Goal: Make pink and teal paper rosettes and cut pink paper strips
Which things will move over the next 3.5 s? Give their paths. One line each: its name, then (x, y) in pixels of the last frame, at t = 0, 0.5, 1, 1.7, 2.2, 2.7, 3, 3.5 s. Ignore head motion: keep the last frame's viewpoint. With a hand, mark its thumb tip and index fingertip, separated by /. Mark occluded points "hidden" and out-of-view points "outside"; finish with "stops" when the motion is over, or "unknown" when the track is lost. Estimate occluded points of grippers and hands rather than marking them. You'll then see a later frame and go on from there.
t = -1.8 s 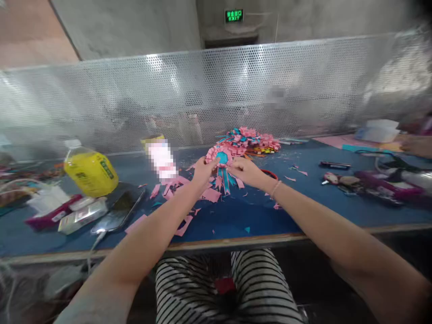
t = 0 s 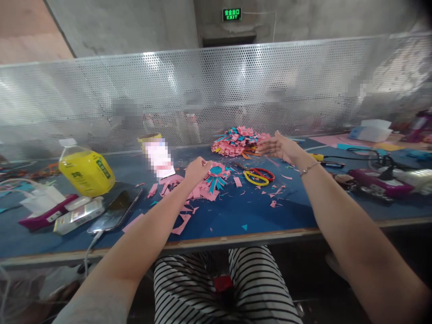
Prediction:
pink and teal paper rosette: (215, 172) (218, 184) stops
left hand: (211, 163)/(207, 166) (239, 175)/(238, 163) (236, 175)/(235, 172) (238, 176)/(235, 172) (237, 172)/(235, 174) (232, 170)/(232, 172) (232, 169)/(231, 170) (231, 167)/(229, 167)
right hand: (274, 130)/(260, 145) (247, 143)/(229, 157) (250, 139)/(231, 155) (252, 138)/(235, 151) (250, 140)/(235, 151) (238, 183)/(229, 168) (236, 170)/(231, 167) (234, 174)/(237, 176)

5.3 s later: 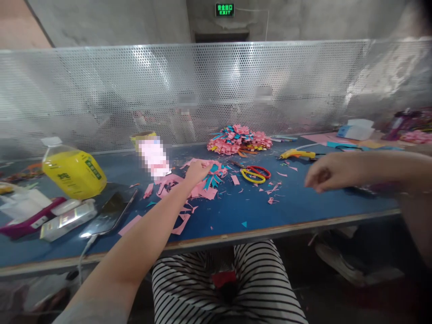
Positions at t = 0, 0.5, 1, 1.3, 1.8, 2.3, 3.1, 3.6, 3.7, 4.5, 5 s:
pink and teal paper rosette: hidden (213, 168) (225, 175) (226, 174) (224, 163) (221, 162) (223, 159) (224, 159) (222, 158) (223, 154) (242, 135)
right hand: (315, 189)/(307, 190) (231, 158)/(230, 161) (227, 174)/(230, 162) (228, 170)/(227, 156) (225, 162)/(226, 152) (224, 162)/(226, 158) (227, 157)/(230, 143) (231, 148)/(232, 138) (232, 147)/(230, 143) (231, 152)/(232, 150) (247, 142)/(250, 141)

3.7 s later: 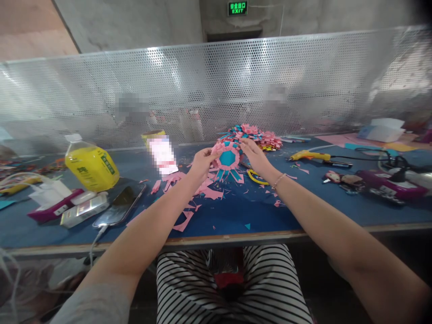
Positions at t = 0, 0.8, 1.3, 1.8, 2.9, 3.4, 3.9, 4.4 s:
pink and teal paper rosette: (227, 157) (229, 153) (249, 134) (234, 156) (233, 176) stops
pink paper sheet: (204, 162) (204, 162) (204, 162) (204, 162) (207, 165) (204, 155) (202, 149) (206, 161)
left hand: (223, 152)/(219, 155) (207, 138)/(216, 146) (203, 171)/(206, 167) (210, 171)/(202, 174) (199, 162)/(203, 159) (195, 153)/(194, 151) (190, 153)/(191, 150) (197, 170)/(203, 164)
right hand: (238, 146)/(237, 142) (237, 151)/(239, 149) (255, 141)/(258, 141) (240, 161)/(239, 155) (239, 171)/(237, 167) (238, 172)/(236, 168) (235, 169)/(236, 166) (235, 169)/(235, 167)

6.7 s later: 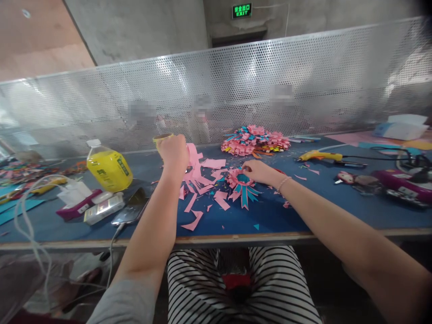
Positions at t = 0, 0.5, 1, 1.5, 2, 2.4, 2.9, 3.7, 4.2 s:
pink paper sheet: (214, 164) (214, 164) (211, 154) (215, 162) (218, 164) (216, 166) (206, 168) stops
bunch of pink paper scraps: (192, 163) (190, 182) stops
left hand: (180, 146)/(183, 147) (187, 172)/(185, 166) (199, 157)/(201, 154) (203, 164)/(207, 160) (210, 173)/(212, 168) (218, 175)/(212, 176) (220, 188)/(220, 186) (220, 163)/(220, 165) (243, 168)/(245, 170)

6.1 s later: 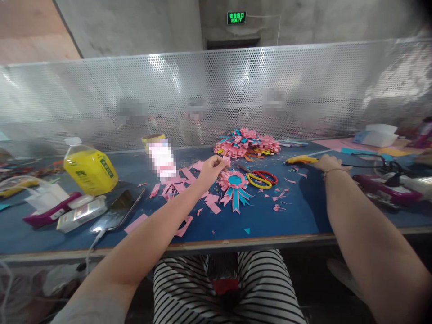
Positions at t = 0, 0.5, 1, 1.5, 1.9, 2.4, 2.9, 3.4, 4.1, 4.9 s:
yellow hot glue gun: hidden (301, 162) (293, 138) (296, 128) (283, 128) (253, 147) (248, 150) (248, 150) (248, 150) (253, 145)
left hand: (228, 161)/(224, 166) (225, 164)/(221, 165) (223, 163)/(222, 162) (223, 170)/(218, 165) (223, 169)/(220, 166) (223, 169)/(216, 165) (224, 169)/(216, 164) (226, 170)/(218, 165) (223, 168)/(218, 165) (226, 166)/(225, 162)

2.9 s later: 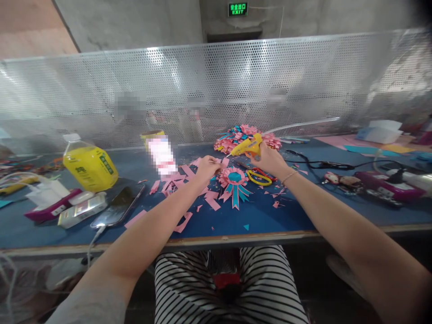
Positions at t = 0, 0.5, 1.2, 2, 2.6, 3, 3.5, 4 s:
small pink paper piece: (225, 162) (225, 162) (223, 161) (226, 157) (225, 155) stops
left hand: (224, 166)/(215, 161) (225, 166)/(217, 162) (222, 164)/(217, 161) (225, 162)/(225, 158) (226, 159)/(221, 161) (225, 157)/(221, 153) (224, 156)/(221, 156) (225, 156)/(223, 157)

